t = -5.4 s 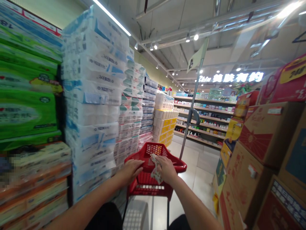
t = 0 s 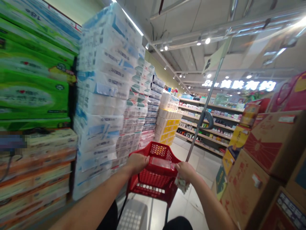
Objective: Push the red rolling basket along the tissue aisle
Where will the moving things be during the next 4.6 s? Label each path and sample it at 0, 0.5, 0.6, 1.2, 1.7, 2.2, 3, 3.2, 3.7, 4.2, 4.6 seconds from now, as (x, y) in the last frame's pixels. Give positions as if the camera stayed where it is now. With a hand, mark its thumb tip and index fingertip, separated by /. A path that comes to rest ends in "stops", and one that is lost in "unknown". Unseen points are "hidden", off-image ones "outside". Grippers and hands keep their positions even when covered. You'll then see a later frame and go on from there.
patterned cleaning cloth: (182, 183) (173, 179) (173, 178) (167, 178) (169, 182) (171, 183) (164, 164) (159, 164) (160, 177) (153, 179) (144, 167)
left hand: (149, 157)/(144, 164) (151, 154)/(151, 154) (152, 156)/(152, 155) (145, 154)/(147, 153) (144, 153)/(146, 152) (144, 154)/(147, 152) (144, 149)/(143, 146) (154, 155)/(150, 144) (153, 154)/(155, 154) (149, 154)/(152, 155) (146, 151)/(147, 151)
right hand: (177, 168)/(177, 171) (171, 165)/(171, 168) (170, 166)/(170, 167) (167, 165)/(167, 170) (167, 170)/(166, 170) (168, 169)/(167, 171) (167, 163)/(166, 167) (161, 163)/(160, 165) (160, 166)/(158, 167) (153, 163)/(153, 167) (148, 174)/(147, 164)

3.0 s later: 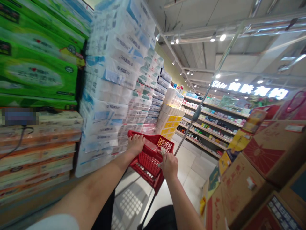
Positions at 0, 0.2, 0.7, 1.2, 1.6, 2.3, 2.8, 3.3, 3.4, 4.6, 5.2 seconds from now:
red shopping cart with flag pole: (151, 157) (151, 158) (152, 161) (155, 161) (157, 163) (158, 162) (158, 163) (158, 162) (158, 162) (159, 165) (159, 166)
patterned cleaning cloth: (163, 155) (158, 155) (157, 167) (151, 168) (144, 155) (144, 165) (142, 166) (142, 162) (144, 163) (149, 164) (143, 160)
left hand: (144, 139)/(144, 137) (154, 145)/(151, 135) (154, 145)/(155, 146) (149, 144)/(152, 146) (147, 142)/(148, 141) (151, 145)/(153, 145) unknown
right hand: (166, 155)/(164, 159) (160, 154)/(159, 156) (158, 157)/(156, 157) (152, 153)/(152, 157) (147, 162)/(147, 153) (151, 153)/(148, 156) (147, 161)/(145, 154) (149, 165)/(146, 157) (150, 166)/(148, 156) (152, 166)/(152, 157) (146, 162)/(144, 156)

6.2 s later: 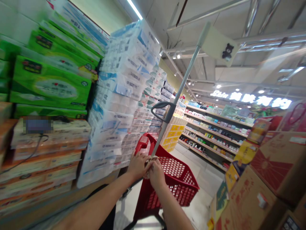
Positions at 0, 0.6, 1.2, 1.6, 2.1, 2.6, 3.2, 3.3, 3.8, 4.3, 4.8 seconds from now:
patterned cleaning cloth: (149, 166) (147, 168) (145, 171) (147, 169) (152, 155) (156, 152) (154, 144) (152, 146) (148, 156) stops
left hand: (151, 159)/(151, 156) (145, 157)/(148, 156) (147, 157)/(148, 156) (149, 156)/(149, 157) (148, 161)/(150, 159) (149, 155)/(147, 159) stops
right hand: (152, 167)/(148, 163) (159, 134)/(159, 136) (150, 172)/(147, 161) (154, 163)/(151, 159) (154, 157)/(154, 154) (160, 152)/(157, 147) (159, 147)/(155, 140) (158, 148)/(155, 141) (152, 157)/(148, 152) stops

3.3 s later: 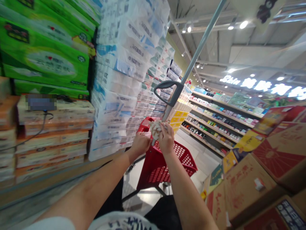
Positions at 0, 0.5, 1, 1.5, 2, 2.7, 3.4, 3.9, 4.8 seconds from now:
patterned cleaning cloth: (156, 130) (152, 139) (151, 139) (152, 140) (153, 139) (151, 141) (151, 142) (151, 143) (150, 150)
right hand: (162, 132)/(159, 125) (156, 140)/(152, 136) (157, 140)/(153, 135) (157, 141)/(152, 137) (158, 141)/(153, 137) (155, 145)/(151, 140) (156, 146)/(151, 142) (157, 146)/(151, 142) (151, 153)/(148, 152)

